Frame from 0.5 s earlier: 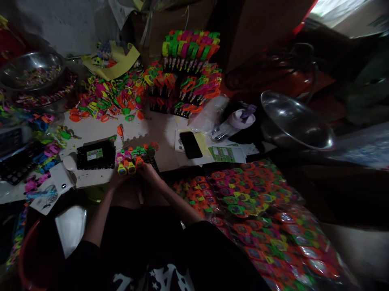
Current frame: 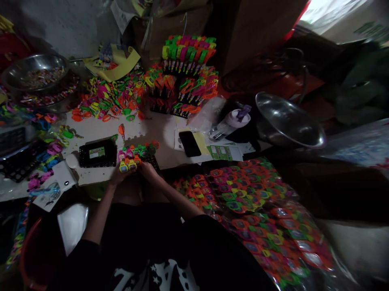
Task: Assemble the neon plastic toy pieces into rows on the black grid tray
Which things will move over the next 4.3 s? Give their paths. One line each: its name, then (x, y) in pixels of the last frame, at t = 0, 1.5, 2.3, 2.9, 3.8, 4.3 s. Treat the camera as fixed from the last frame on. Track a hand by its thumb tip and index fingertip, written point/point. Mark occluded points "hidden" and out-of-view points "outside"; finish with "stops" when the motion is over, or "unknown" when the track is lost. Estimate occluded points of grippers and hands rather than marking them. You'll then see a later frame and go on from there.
orange plastic toy piece: (122, 131) (133, 119) (141, 161) (138, 162) stops
green plastic toy piece: hidden hidden hidden (114, 141) (152, 151) (148, 154)
left hand: (134, 171)/(131, 164) (136, 172)/(132, 165) (136, 168)/(131, 161) (112, 143)/(110, 143) (152, 154)/(149, 154) (141, 166)/(141, 155)
right hand: (138, 167)/(135, 165) (129, 130)/(131, 133) (140, 166)/(137, 165) (139, 168)/(138, 166) (149, 159)/(149, 156) (144, 162)/(144, 162)

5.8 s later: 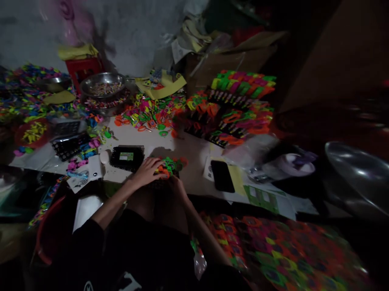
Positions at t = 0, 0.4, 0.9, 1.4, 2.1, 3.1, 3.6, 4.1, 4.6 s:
black grid tray with neon toys: (164, 173) (161, 176) (161, 175) (163, 171) (171, 169) (176, 163) (178, 161) (162, 164) (174, 163)
green plastic toy piece: (108, 134) (108, 134) (108, 134) (134, 149) (181, 175) hidden hidden hidden hidden
orange plastic toy piece: hidden hidden hidden hidden hidden hidden hidden (147, 129) (177, 182)
right hand: (165, 178)/(163, 176) (176, 187)/(174, 185) (179, 186)/(176, 185) (180, 184)/(177, 180) (174, 178)/(172, 178) unknown

